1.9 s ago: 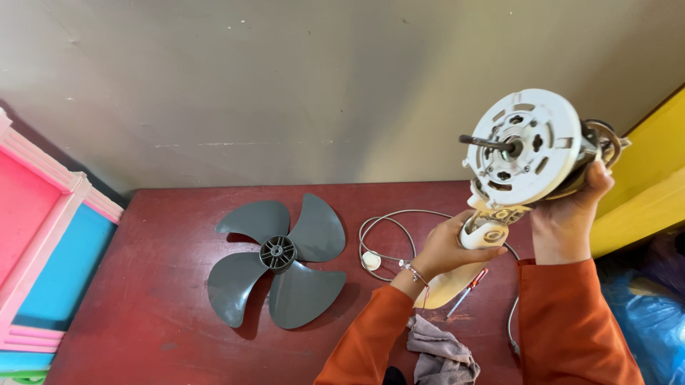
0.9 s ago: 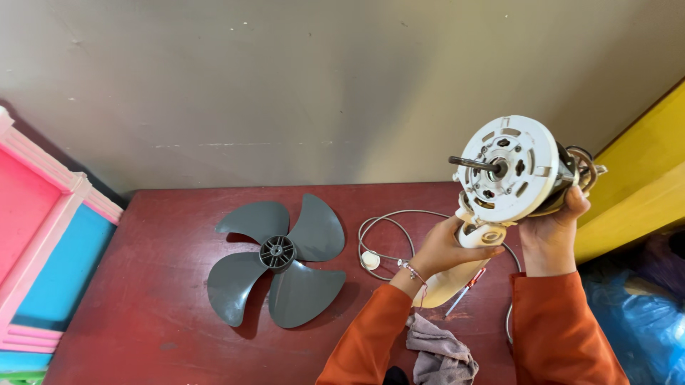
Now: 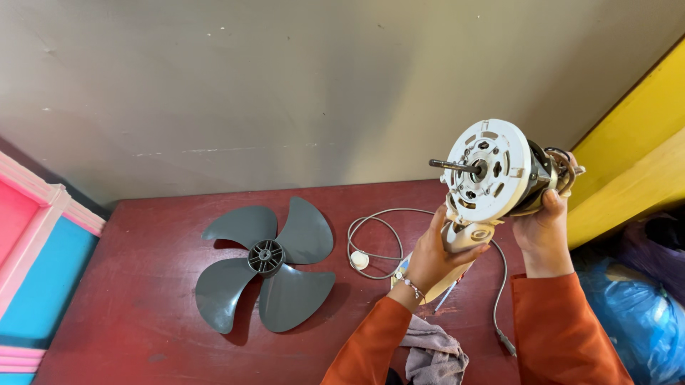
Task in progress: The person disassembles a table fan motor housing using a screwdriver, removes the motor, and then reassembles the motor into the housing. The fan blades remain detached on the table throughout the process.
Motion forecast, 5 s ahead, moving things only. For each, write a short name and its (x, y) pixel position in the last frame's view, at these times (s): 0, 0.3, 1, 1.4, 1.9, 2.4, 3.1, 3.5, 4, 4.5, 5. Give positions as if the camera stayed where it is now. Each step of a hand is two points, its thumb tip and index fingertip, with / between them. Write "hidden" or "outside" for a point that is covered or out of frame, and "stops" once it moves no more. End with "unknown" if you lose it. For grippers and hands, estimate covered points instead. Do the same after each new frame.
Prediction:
white fan stand with motor: (473, 219) (472, 219) (467, 226) (432, 258) (416, 278) (419, 278) (415, 281) (407, 288) (406, 285) stops
left hand: (485, 251)/(451, 201) (480, 249)/(446, 201) (474, 264)/(452, 215) (430, 293)/(421, 251) (419, 301)/(410, 271) (423, 293)/(417, 273) (426, 297)/(414, 261) (420, 298)/(413, 272) (420, 297)/(417, 275) (418, 296)/(418, 272) (418, 294)/(423, 273)
right hand: (550, 192)/(553, 156) (543, 189)/(562, 155) (514, 201)/(512, 130) (495, 216)/(495, 188) (478, 248)/(472, 243) (476, 253)/(472, 250) (451, 289)/(448, 240) (447, 283)/(431, 251) (444, 286)/(430, 250) (449, 286)/(430, 251) (453, 286)/(435, 250)

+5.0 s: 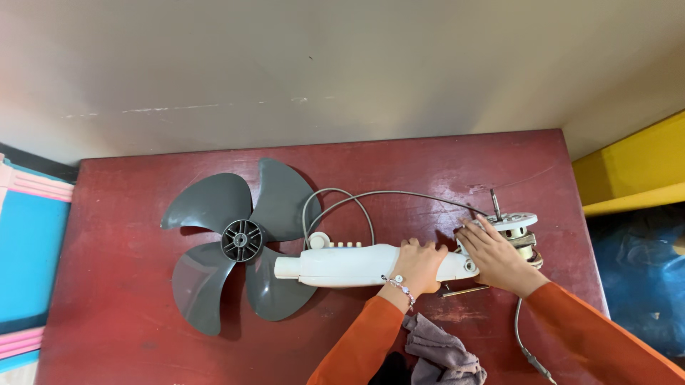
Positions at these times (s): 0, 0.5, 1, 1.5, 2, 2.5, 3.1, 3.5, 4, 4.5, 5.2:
white fan stand with motor: (417, 264) (419, 249) (418, 247) (416, 245) (421, 238) (419, 234) (417, 239) (419, 243) (423, 242) (420, 251) (420, 257)
left hand: (431, 279)/(439, 255) (424, 267)/(443, 244) (423, 267)/(443, 245) (422, 261)/(442, 241) (416, 265)/(425, 222) (419, 258)/(420, 220) (416, 260)/(419, 222) (417, 263)/(423, 226) (417, 259)/(432, 225) (413, 274)/(429, 232) (436, 278)/(442, 250)
right hand: (475, 271)/(457, 228) (478, 257)/(467, 227) (469, 277)/(465, 229) (456, 276)/(465, 226) (459, 272)/(469, 221) (456, 265)/(467, 216) (450, 267)/(466, 220) (453, 274)/(468, 229) (457, 279)/(470, 234) (455, 289)/(468, 242) (458, 291)/(468, 237)

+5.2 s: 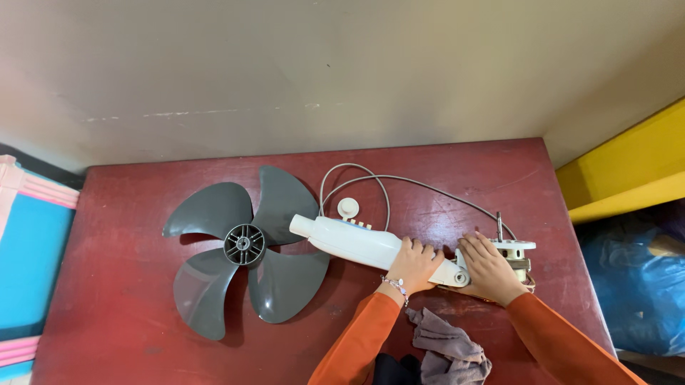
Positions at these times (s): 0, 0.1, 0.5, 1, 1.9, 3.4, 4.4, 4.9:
right hand: (455, 292)/(462, 240) (457, 293)/(463, 241) (463, 289)/(463, 243) (465, 289)/(465, 241) (466, 289)/(468, 241) (455, 281)/(466, 239) (461, 283)/(468, 238) (462, 271)/(466, 236)

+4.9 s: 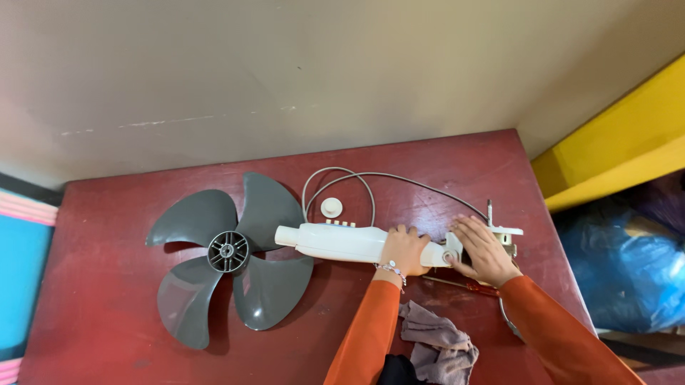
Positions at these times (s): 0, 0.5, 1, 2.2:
small metal bolt: hidden hidden (460, 271) (451, 224)
right hand: (448, 259)/(451, 224) (441, 285)/(433, 269) (461, 283)/(463, 270) (458, 229)/(465, 225)

